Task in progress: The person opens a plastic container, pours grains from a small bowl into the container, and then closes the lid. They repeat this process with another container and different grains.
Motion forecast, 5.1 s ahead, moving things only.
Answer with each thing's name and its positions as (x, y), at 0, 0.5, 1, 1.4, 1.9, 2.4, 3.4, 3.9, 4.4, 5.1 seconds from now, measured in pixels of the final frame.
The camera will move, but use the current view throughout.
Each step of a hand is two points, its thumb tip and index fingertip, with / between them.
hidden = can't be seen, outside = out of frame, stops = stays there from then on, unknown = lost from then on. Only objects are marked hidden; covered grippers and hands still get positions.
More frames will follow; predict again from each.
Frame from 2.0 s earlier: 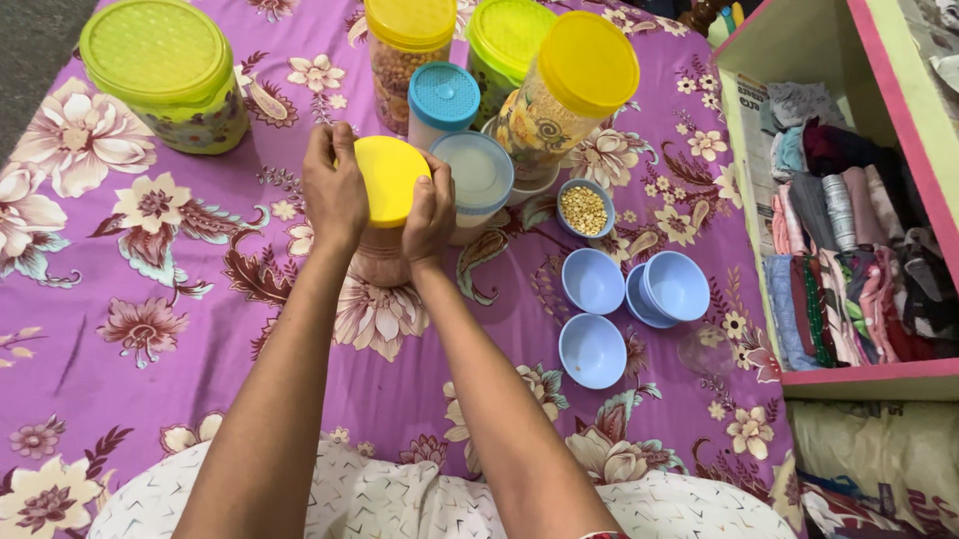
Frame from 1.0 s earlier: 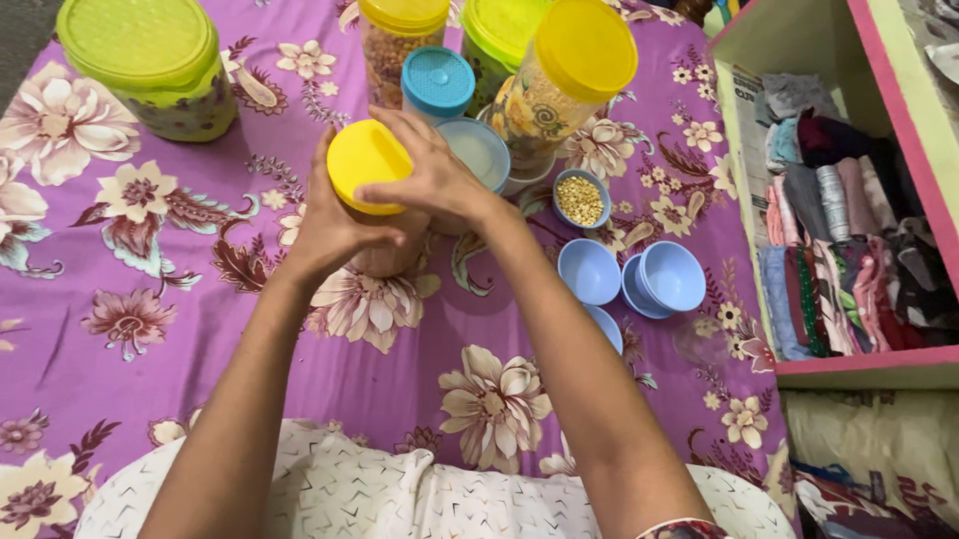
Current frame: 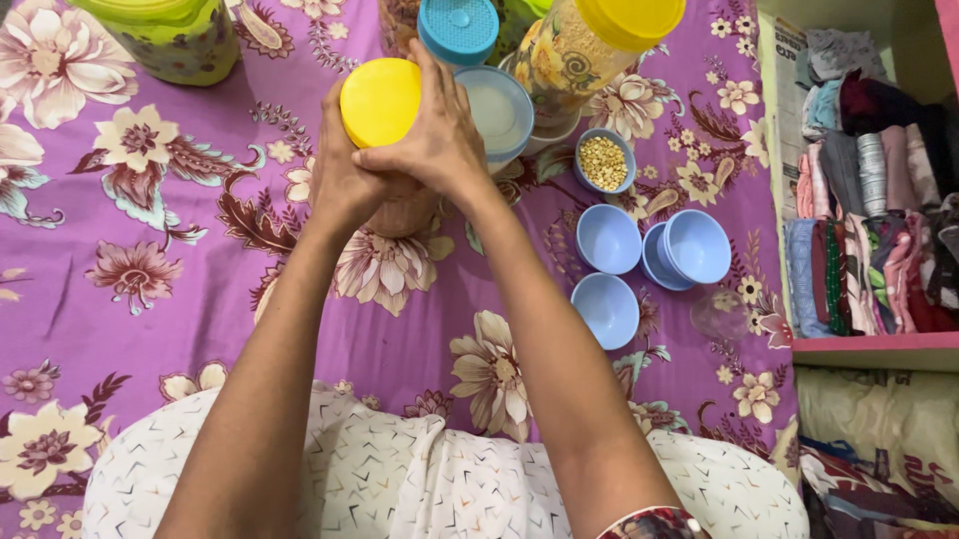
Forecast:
left hand: (415, 181)/(346, 78) (411, 165)/(340, 86) (422, 169)/(353, 88) (421, 162)/(347, 84) (419, 183)/(351, 89) (418, 190)/(350, 96) (412, 167)/(343, 102) (426, 184)/(361, 100) (425, 170)/(365, 91) (415, 159)/(353, 89)
right hand: (364, 159)/(420, 37) (359, 155)/(425, 48) (327, 136)/(414, 54) (343, 128)/(392, 51) (357, 149)/(374, 64) (353, 144)/(375, 71) (335, 128)/(388, 81) (355, 162)/(398, 71) (352, 142)/(394, 67) (334, 121)/(390, 66)

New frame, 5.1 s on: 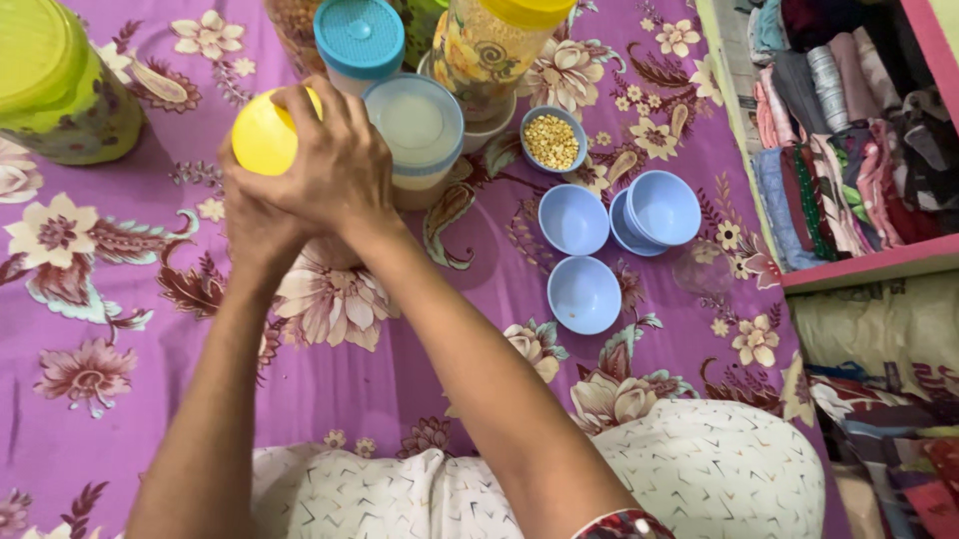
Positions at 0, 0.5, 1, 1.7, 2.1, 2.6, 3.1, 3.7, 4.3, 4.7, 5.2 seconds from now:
clear jar of orange-brown grains with yellow lid: (303, 177) (303, 180) (311, 189) (300, 170) (285, 153) (271, 128) (271, 111) (287, 113) (292, 115) (296, 124) (294, 110)
left hand: (340, 184)/(251, 126) (337, 196)/(261, 119) (348, 234)/(222, 144) (336, 263)/(278, 223) (334, 256)/(274, 217) (316, 232)/(259, 196) (307, 209)/(251, 173) (310, 186)/(245, 144) (308, 178)/(244, 139) (301, 175)/(250, 141) (301, 162)/(248, 125)
right hand: (235, 168)/(279, 94) (235, 176)/(300, 79) (283, 222)/(372, 111) (322, 264)/(385, 191) (324, 249)/(377, 186) (312, 221)/(368, 164) (301, 194)/(359, 137) (308, 171)/(351, 134) (307, 158)/(346, 122) (307, 155)/(344, 123) (305, 146)/(343, 117)

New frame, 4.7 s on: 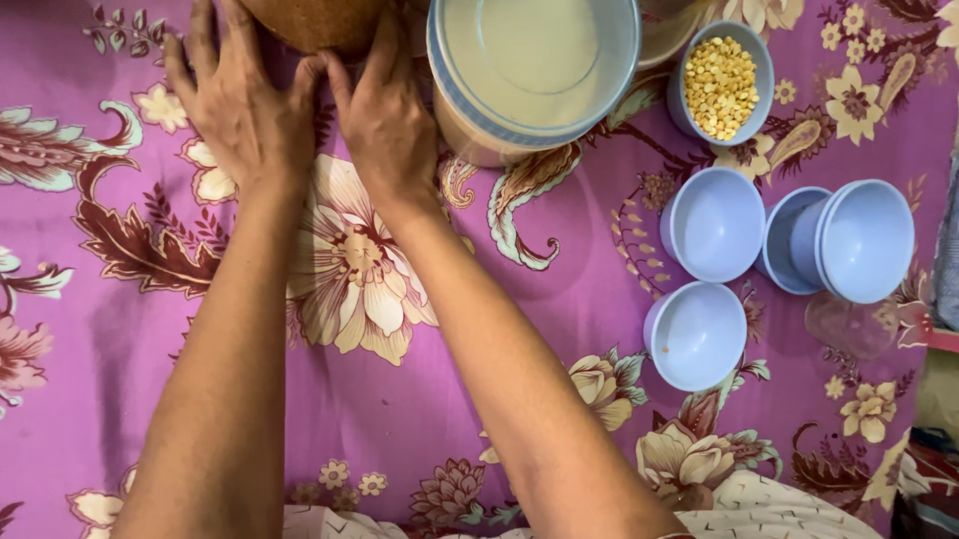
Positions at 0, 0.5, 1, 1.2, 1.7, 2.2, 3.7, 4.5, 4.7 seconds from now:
clear jar of orange-brown grains with yellow lid: (315, 12) outside outside outside outside outside stops
left hand: (308, 71)/outside (309, 48)/outside (321, 18)/outside (323, 19)/outside (303, 11)/outside (307, 9)/outside (268, 107)/(228, 30) outside outside
right hand: (324, 53)/(397, 8) (321, 29)/outside (326, 9)/outside (329, 12)/outside (325, 22)/outside (324, 28)/outside (337, 39)/(366, 2) outside outside

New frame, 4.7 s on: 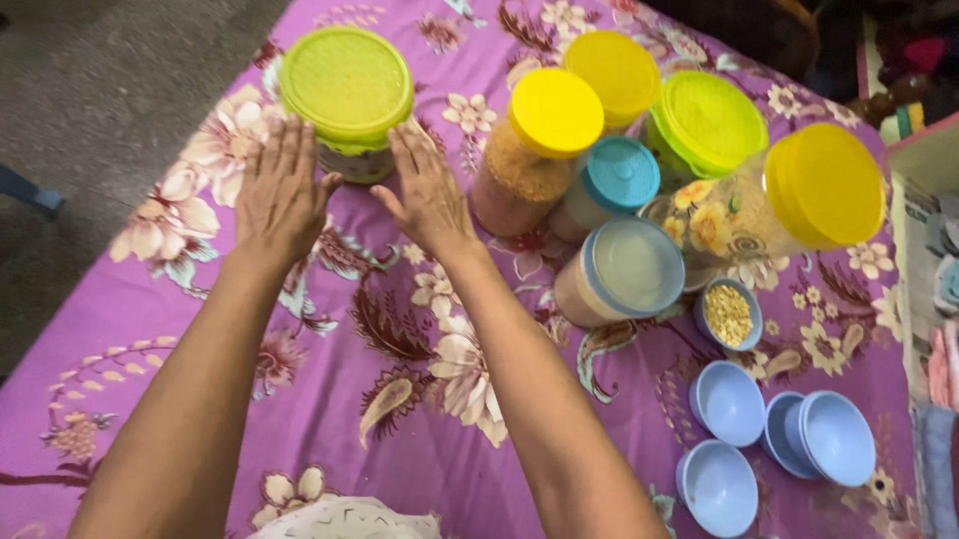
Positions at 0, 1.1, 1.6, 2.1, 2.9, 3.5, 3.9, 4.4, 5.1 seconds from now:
patterned green container with green lid: (349, 103) (376, 122) (368, 131) (384, 133) (374, 131) (378, 143) (377, 158) (391, 182) (445, 235)
left hand: (345, 178)/(314, 127) (359, 149)/(330, 76) (354, 173)/(311, 73) (379, 147)/(327, 73) (338, 95)/(315, 83) (335, 107)/(317, 90) (335, 125)/(316, 104) (349, 148)/(330, 131) (404, 197)/(388, 189)
right hand: (380, 193)/(398, 133) (383, 147)/(406, 103) (381, 163)/(422, 85) (396, 161)/(441, 93) (402, 117)/(438, 106) (425, 138)/(440, 122) (427, 152)/(439, 131) (441, 172)/(452, 151) (492, 225)/(501, 206)

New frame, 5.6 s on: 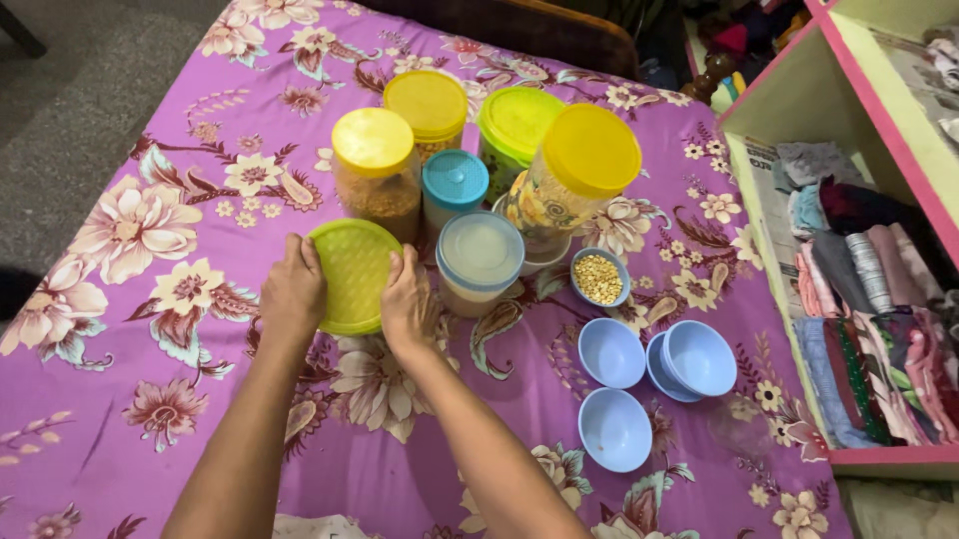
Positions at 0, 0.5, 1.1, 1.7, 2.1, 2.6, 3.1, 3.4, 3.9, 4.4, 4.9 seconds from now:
patterned green container with green lid: (354, 277) (389, 304) (381, 317) (371, 309) (372, 302) (375, 310) (373, 306) (371, 305) (369, 296) stops
left hand: (310, 240)/(302, 250) (345, 263)/(337, 271) (335, 283)/(325, 292) (331, 271)/(323, 279) (324, 262)/(320, 267) (327, 263)/(315, 275) (330, 247)/(315, 266) (338, 242)/(320, 259) (320, 234)/(314, 256) (311, 235)/(311, 254) (302, 231)/(307, 252)
right hand: (395, 254)/(407, 242) (429, 277)/(435, 273) (418, 283)/(429, 282) (394, 253)/(409, 257) (404, 248)/(411, 253) (397, 259)/(403, 255) (385, 250)/(395, 249) (378, 245)/(394, 242) (374, 233)/(400, 234) stops

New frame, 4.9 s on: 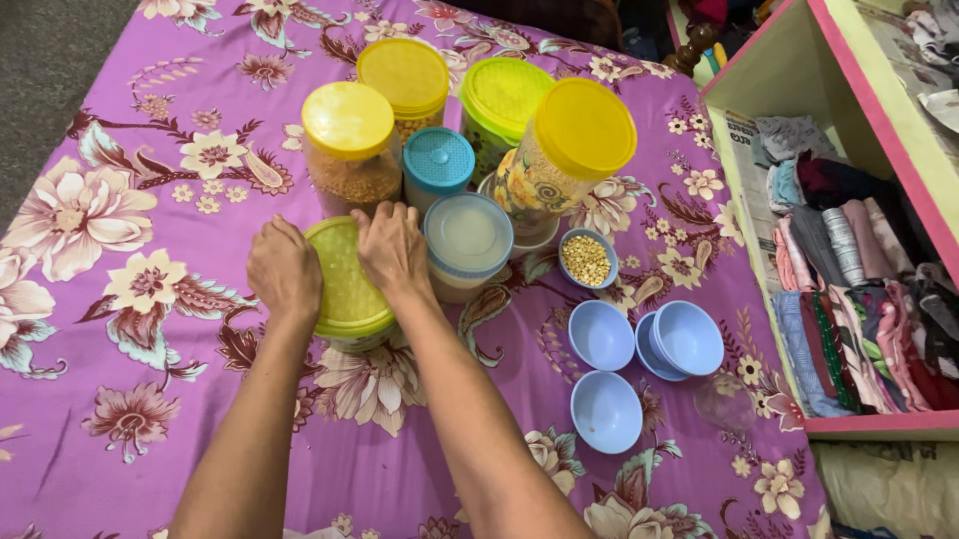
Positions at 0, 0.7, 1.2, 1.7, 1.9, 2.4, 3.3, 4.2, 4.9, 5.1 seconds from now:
left hand: (278, 215)/(284, 237) (286, 221)/(289, 237) (284, 219)/(292, 244) (281, 221)/(290, 248) (278, 221)/(290, 247) (273, 224)/(289, 251) (268, 227)/(290, 253) (266, 250)/(281, 267) stops

